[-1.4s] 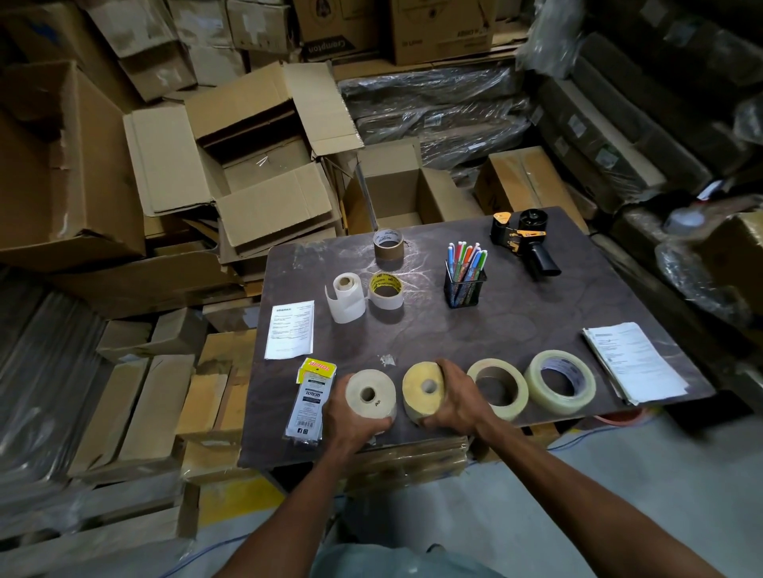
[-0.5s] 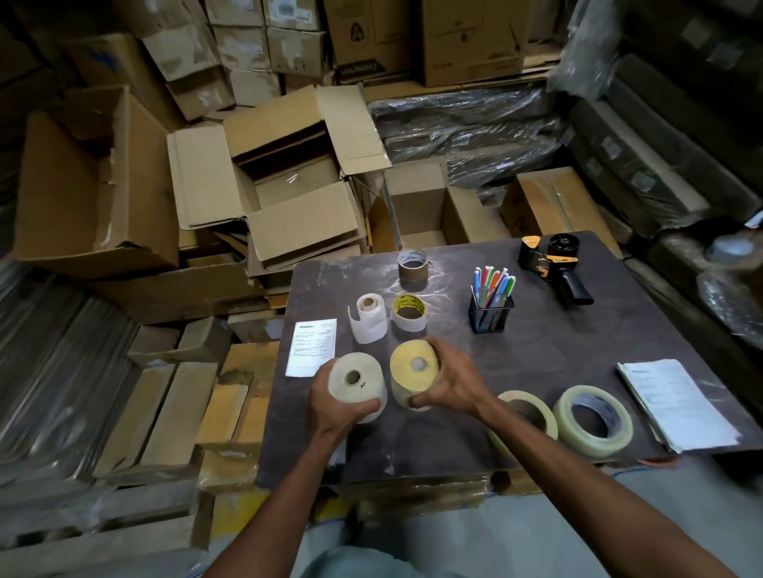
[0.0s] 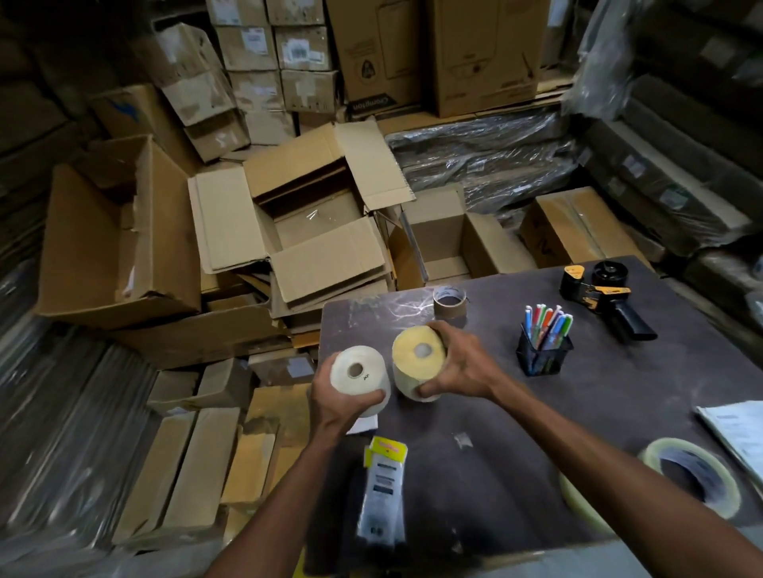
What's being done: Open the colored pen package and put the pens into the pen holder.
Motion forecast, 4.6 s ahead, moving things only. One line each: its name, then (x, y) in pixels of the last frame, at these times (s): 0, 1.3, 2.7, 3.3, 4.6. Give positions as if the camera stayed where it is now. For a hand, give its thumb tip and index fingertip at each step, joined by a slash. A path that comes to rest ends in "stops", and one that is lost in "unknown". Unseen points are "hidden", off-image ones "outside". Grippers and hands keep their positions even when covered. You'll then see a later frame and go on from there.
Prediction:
large white label roll: (359, 377) (346, 306) stops
yellow-topped label roll: (418, 360) (386, 299) stops
left hand: (381, 391)/(347, 358) (363, 313)/(339, 290) (362, 315)/(332, 294) (367, 310)/(346, 296) (444, 321)/(437, 301)
right hand: (415, 388)/(422, 324) (379, 314)/(391, 281) (376, 315)/(395, 280) (404, 303)/(414, 292) (455, 314)/(450, 307)

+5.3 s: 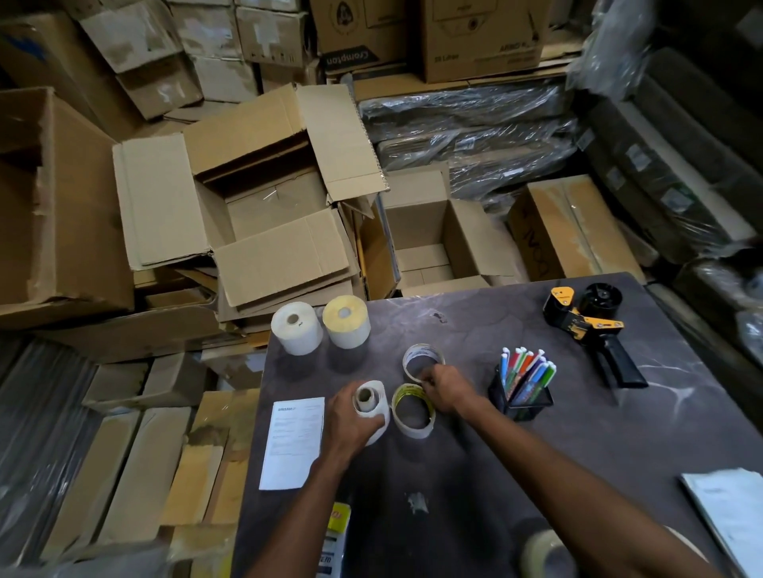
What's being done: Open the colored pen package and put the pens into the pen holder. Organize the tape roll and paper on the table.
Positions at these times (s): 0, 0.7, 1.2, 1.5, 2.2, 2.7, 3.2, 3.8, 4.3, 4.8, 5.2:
small white label roll with loose end: (371, 406) (385, 452) (380, 449) stops
brown tape roll: (422, 364) (423, 430) stops
thin tape roll with yellow core: (412, 410) (413, 492) stops
yellowish clear tape roll, brown core: (548, 558) (548, 558) (548, 558) (548, 558) (551, 553) (549, 554) (535, 509) (463, 402) (418, 322) (414, 312) (410, 318)
clear tape roll, white printed core: (684, 543) (684, 543) (684, 543) (684, 543) (644, 567) (638, 560) (617, 515) (549, 420) (490, 310) (470, 302) (457, 310)
left hand: (385, 420)/(370, 388) (401, 483)/(388, 441) (426, 471)/(421, 441) (490, 532)/(489, 486) outside/(580, 530) outside/(585, 538) outside/(565, 486) (516, 474)/(474, 372) (449, 360)/(416, 292) (442, 330)/(411, 280) (432, 330)/(404, 289)
right hand: (425, 384)/(424, 385) (432, 462)/(424, 464) (468, 464)/(449, 450) (520, 477)/(506, 466) (640, 560)/(637, 521) outside/(644, 528) outside/(632, 478) (564, 488)/(562, 377) (489, 347)/(497, 266) (469, 322)/(472, 269) (456, 327)/(457, 280)

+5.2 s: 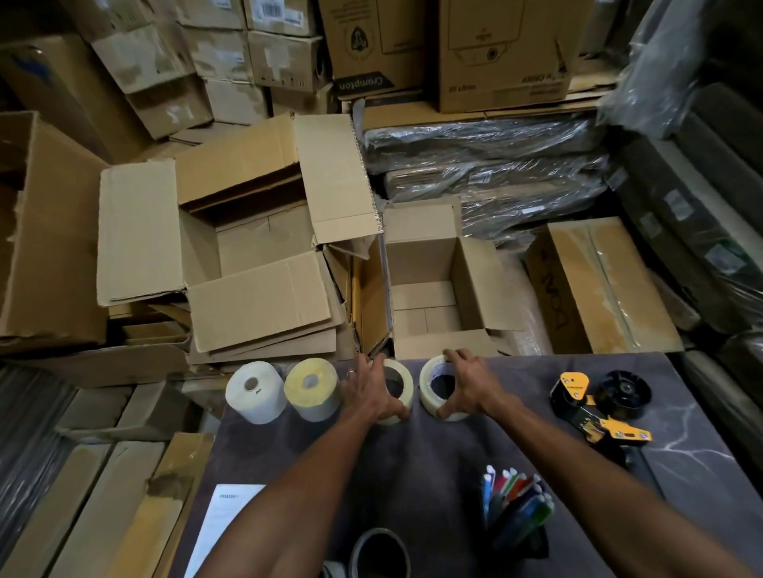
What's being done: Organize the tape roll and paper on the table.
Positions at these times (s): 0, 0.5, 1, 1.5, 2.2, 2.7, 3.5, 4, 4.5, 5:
left hand: (408, 415)/(382, 358) (409, 415)/(381, 355) (401, 414)/(369, 362) (401, 411)/(367, 372) (458, 468)/(460, 459) outside outside outside outside outside
right hand: (437, 415)/(447, 350) (432, 413)/(442, 348) (440, 421)/(449, 352) (441, 418)/(453, 350) (508, 447)/(510, 419) outside outside outside outside outside

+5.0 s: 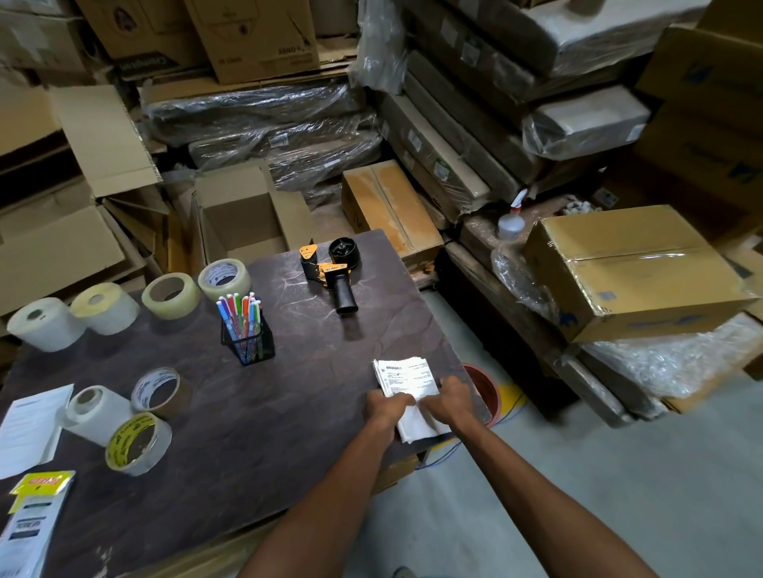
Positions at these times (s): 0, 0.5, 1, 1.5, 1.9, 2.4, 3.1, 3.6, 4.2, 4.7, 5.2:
stack of printed paper slips: (411, 396) (415, 390) (403, 390) (358, 353) (350, 365) (305, 378) (74, 456) outside (26, 427) stops
left hand: (417, 406)/(408, 399) (414, 398)/(401, 383) (396, 399)/(389, 385) (345, 373)/(331, 349) (334, 396)/(322, 371) (288, 405)/(282, 384) (21, 503)/(21, 475) outside outside/(1, 438) outside (20, 508)/(10, 506)
right hand: (422, 399)/(437, 390) (419, 405)/(432, 392) (414, 393)/(424, 383) (374, 368)/(367, 350) (362, 380)/(358, 359) (323, 388)/(321, 377) (82, 466)/(81, 447) outside (13, 438)/(27, 431) (22, 438)/(47, 435) (34, 479)/(35, 482)

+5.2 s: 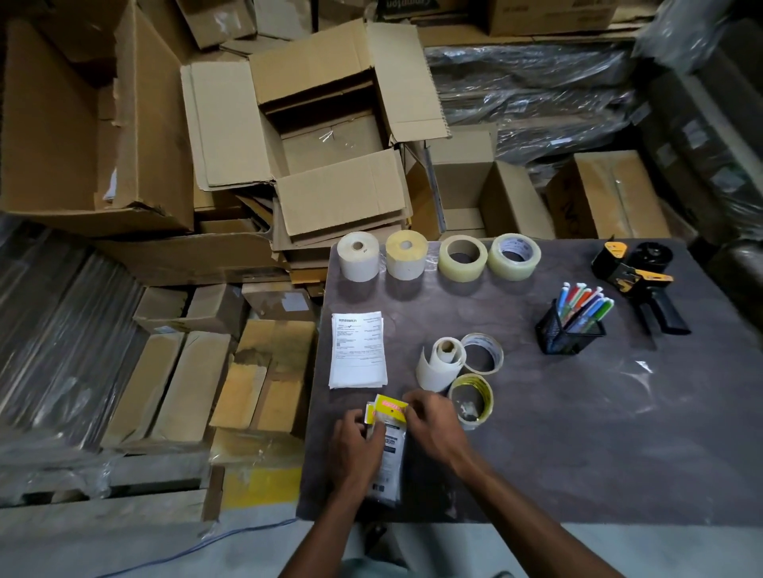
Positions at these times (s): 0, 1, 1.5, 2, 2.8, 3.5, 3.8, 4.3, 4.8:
thin tape roll with yellow core: (470, 400) (474, 407) (587, 435) outside outside outside outside (700, 450) (661, 455)
empty pen packets with yellow tops: (386, 448) (413, 455) (511, 447) (669, 459) outside (761, 419) (712, 442) (650, 445) (638, 444)
left hand: (383, 426)/(367, 419) (414, 460)/(413, 452) (531, 456)/(529, 444) (713, 480)/(711, 471) outside outside outside (698, 436)/(690, 433) (680, 447)/(673, 445)
right hand: (409, 409)/(405, 411) (461, 436)/(491, 391) (592, 470)/(628, 429) outside outside outside outside (736, 450)/(738, 433) (722, 466)/(714, 453)

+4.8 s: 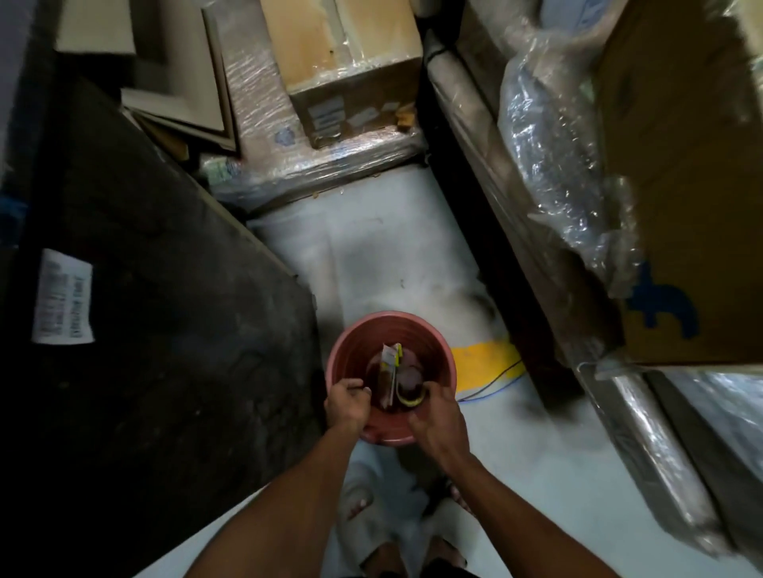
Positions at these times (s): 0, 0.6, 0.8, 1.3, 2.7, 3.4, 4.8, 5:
left hand: (366, 392)/(363, 388) (371, 431)/(382, 415) (346, 448)/(360, 421) outside outside outside unknown
right hand: (411, 416)/(424, 388) (450, 419)/(442, 389) (448, 438)/(446, 401) unknown

